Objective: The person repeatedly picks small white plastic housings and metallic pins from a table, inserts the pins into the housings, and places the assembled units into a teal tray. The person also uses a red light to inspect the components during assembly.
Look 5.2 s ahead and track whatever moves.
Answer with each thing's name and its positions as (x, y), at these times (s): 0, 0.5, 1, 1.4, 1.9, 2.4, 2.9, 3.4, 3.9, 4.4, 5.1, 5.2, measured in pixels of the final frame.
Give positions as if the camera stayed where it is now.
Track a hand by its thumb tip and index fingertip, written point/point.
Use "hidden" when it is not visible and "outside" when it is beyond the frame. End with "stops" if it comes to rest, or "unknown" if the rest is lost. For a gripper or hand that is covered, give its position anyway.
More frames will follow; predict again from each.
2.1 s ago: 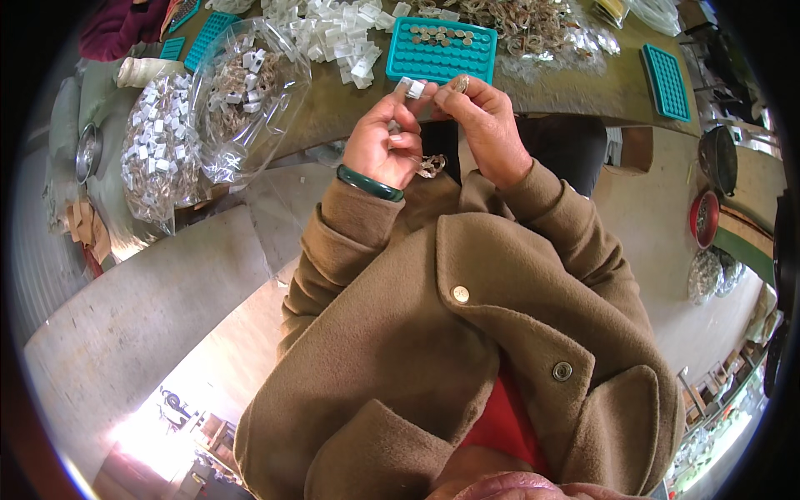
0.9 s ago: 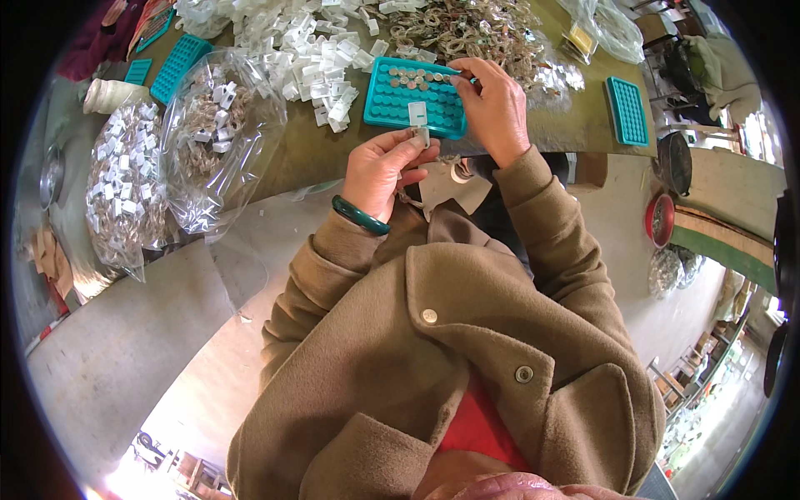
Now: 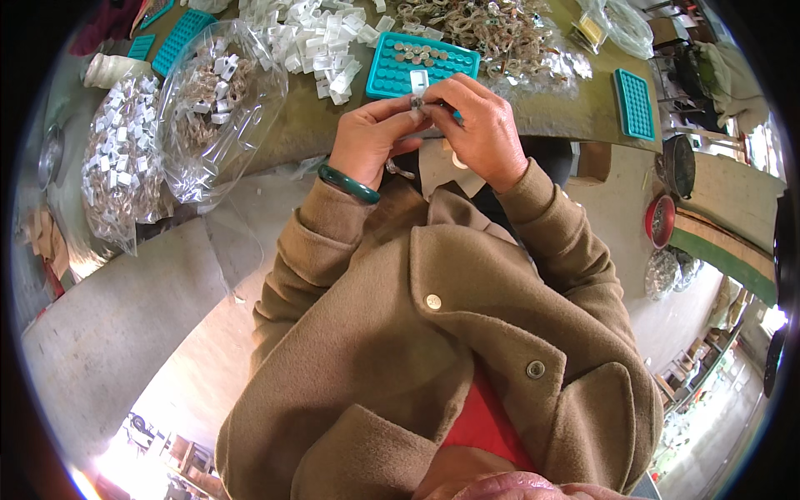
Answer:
white plastic battery housing with LED wires: (419, 90) (406, 87) (405, 84) (417, 95) (426, 97) (436, 111) (435, 117) (454, 141) (451, 142) (447, 142) (450, 135) (450, 134)
silver button battery: hidden (432, 54) (427, 77) (415, 107) hidden hidden hidden hidden hidden hidden hidden hidden
left hand: (417, 111)/(419, 100) (402, 94)/(410, 100) (405, 101)/(411, 100) (416, 113)/(420, 108) (417, 117)/(424, 110) (412, 116)/(433, 112) (414, 111)/(432, 115) (443, 135)/(453, 141) (446, 129)/(457, 143) (434, 131)/(454, 144) (434, 125)/(453, 140) (433, 125)/(453, 139)
right hand: (433, 107)/(434, 98) (443, 56)/(440, 49) (436, 80)/(434, 69) (433, 108)/(428, 104) (433, 100)/(436, 95) (443, 105)/(419, 106) (436, 136)/(428, 98) (472, 157)/(478, 125) (478, 140)/(488, 114) (490, 137)/(491, 128) (478, 127)/(468, 121) (474, 128)/(464, 124)

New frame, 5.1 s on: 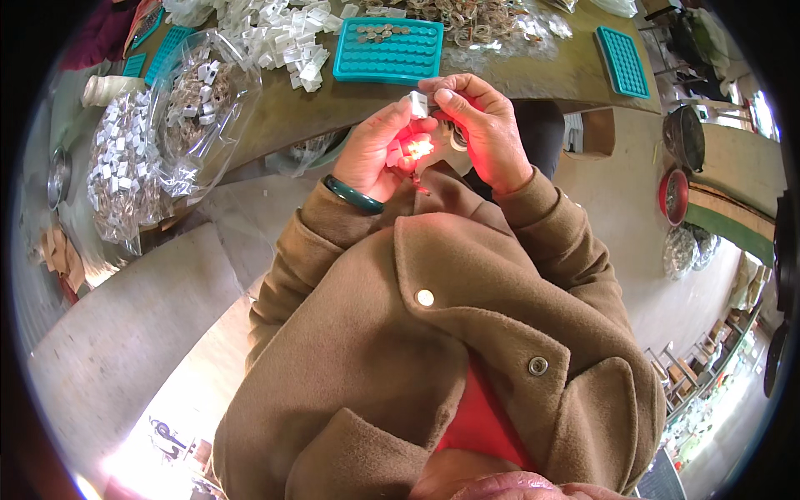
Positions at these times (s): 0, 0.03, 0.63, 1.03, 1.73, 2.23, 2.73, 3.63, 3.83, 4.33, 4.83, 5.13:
white plastic battery housing with LED wires: (418, 105) (418, 104) (400, 100) (397, 98) (403, 101) (408, 108) (407, 108) hidden hidden hidden hidden hidden
small LED module with coiled wires: hidden hidden hidden hidden hidden hidden hidden hidden outside outside (370, 34) (366, 54)
left hand: (398, 96)/(423, 110) (398, 96)/(423, 110) (381, 91)/(403, 103) (381, 90)/(397, 98) (382, 93)/(402, 105) (403, 102)/(406, 111) (392, 100)/(401, 110) (251, 79)/(237, 65) (337, 79)/(342, 65) (359, 60)/(374, 50) (364, 44)/(360, 31) (362, 65)/(365, 65)
right hand: (444, 92)/(434, 89) (440, 94)/(430, 91) (433, 75)/(423, 74) (421, 91)/(407, 75) (423, 97)/(424, 92) (426, 103)/(426, 96) (421, 106)/(420, 102) outside outside outside (380, 20)/(367, 14) (372, 49)/(370, 33)

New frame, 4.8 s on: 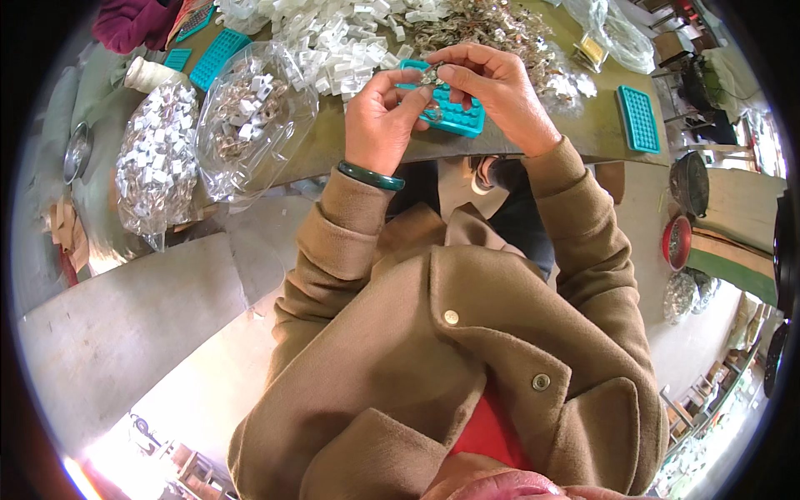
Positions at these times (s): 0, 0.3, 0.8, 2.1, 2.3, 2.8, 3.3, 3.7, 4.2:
small LED module with coiled wires: (431, 81) (427, 101) (450, 130) (450, 154) (451, 156) (441, 168) (440, 167) (427, 155) (421, 155)
white hinged plastic housing: hidden hidden hidden (416, 137) (420, 127) (432, 122) (424, 119) (406, 124) (401, 130)
left hand: (425, 90)/(420, 76) (422, 110)/(424, 110) (441, 148)/(441, 146) (414, 138)/(417, 121) (416, 138)/(419, 126) (423, 138)/(419, 112) (422, 130)/(419, 123) (402, 129)/(409, 126) (389, 132)/(404, 122)
right hand: (445, 72)/(431, 63) (435, 98)/(433, 82) (454, 132)/(456, 131) (444, 139)/(443, 140) (449, 137)/(445, 141) (443, 141)/(440, 142) (432, 146)/(432, 134) (440, 146)/(444, 134) (429, 149)/(440, 140)

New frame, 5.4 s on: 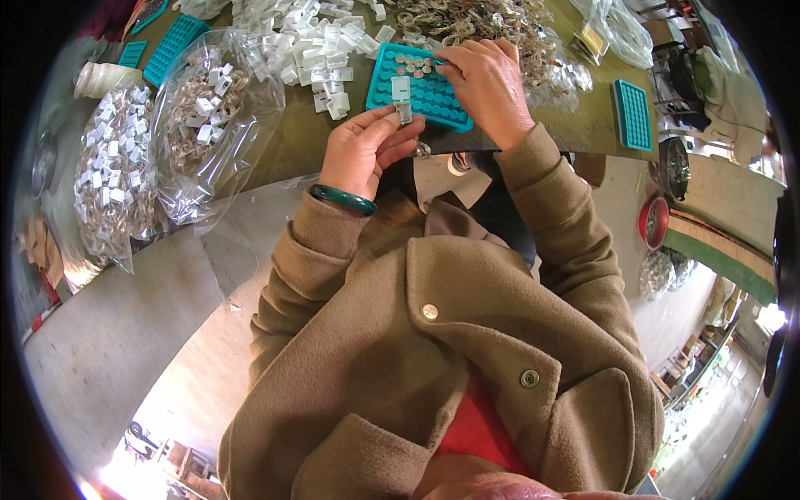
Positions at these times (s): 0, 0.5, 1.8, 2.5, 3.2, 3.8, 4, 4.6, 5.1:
small LED module with coiled wires: (421, 147) (419, 146) (408, 157) (416, 169) (425, 182) (436, 181) (450, 191) (433, 204) (430, 196)
white hinged plastic housing: (401, 97) (403, 95) (395, 99) (419, 110) (426, 127) (427, 137) (436, 145) (456, 163) (451, 151)
silver button battery: (436, 61) (418, 88) hidden hidden hidden hidden hidden hidden hidden
left hand: (390, 116)/(401, 107) (395, 114)/(402, 104) (388, 117)/(397, 111) (412, 131)/(414, 113) (404, 136)/(423, 133) (402, 130)/(430, 138) (415, 147)/(430, 159) (451, 168)/(460, 166) (434, 147)/(453, 153)
right hand: (444, 66)/(442, 56) (428, 97)/(436, 87) (424, 97)/(418, 85) (425, 122)/(432, 106) (434, 126)/(410, 131) (427, 161)/(416, 126) (444, 172)/(438, 146) (482, 154)/(484, 130) (486, 148)/(480, 139)

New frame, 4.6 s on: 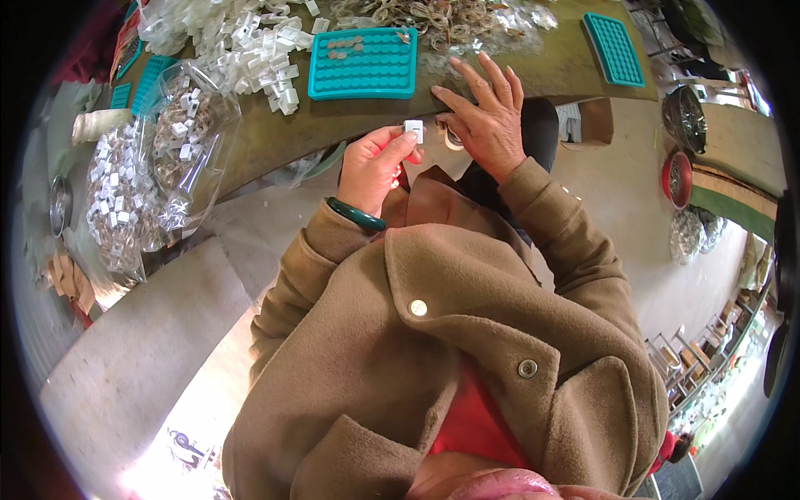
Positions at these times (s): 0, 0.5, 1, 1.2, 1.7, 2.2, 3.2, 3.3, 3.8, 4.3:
white hinged plastic housing: (414, 131) (404, 120) (390, 124) (389, 126) (389, 130) (372, 108) hidden hidden hidden hidden
small LED module with coiled wires: hidden hidden hidden hidden hidden hidden (346, 21) (351, 26) (347, 73) (351, 128)
left hand: (408, 137)/(421, 134) (384, 119)/(410, 121) (372, 119)/(397, 130) (376, 125)/(394, 130) (376, 123)/(389, 134) (365, 103)/(380, 102) (313, 50)/(310, 31) (339, 51)/(325, 21) (344, 86)/(343, 85) (348, 129)/(351, 126)
right hand: (446, 118)/(440, 93) (437, 108)/(427, 100) (414, 118)/(407, 110) (408, 126)/(404, 117) (401, 126)/(399, 120) (406, 41)/(410, 26) (384, 11)/outside (375, 28)/(364, 13) (359, 67)/(362, 48) (358, 109)/(358, 104)

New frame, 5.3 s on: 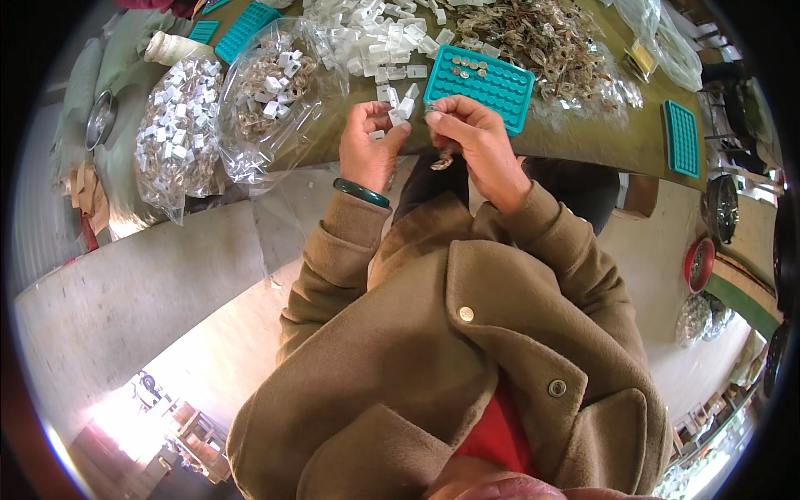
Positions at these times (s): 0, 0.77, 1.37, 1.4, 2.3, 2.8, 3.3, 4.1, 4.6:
small LED module with coiled wires: (440, 140) (404, 138) (439, 158) (439, 159) (445, 166) (448, 182) (446, 177) (460, 158) (454, 148)
white hinged plastic housing: (401, 111) (380, 116) (409, 122) (409, 122) (431, 121) (422, 118) (429, 118) (453, 107) (450, 89)
left hand: (405, 125)/(389, 111) (388, 123)/(376, 107) (406, 146)/(406, 124) (406, 145)/(406, 123) (433, 133)/(431, 122) (419, 127)/(428, 115) (416, 124)/(432, 122) (447, 126)/(459, 118) (442, 106)/(452, 101)
right hand: (434, 116)/(432, 118) (406, 121)/(402, 122) (430, 140)/(428, 143) (433, 139)/(431, 142) (450, 156)/(445, 134) (458, 147)/(454, 127) (475, 130)/(477, 113) (494, 67)/(495, 62) (489, 77)/(494, 68)

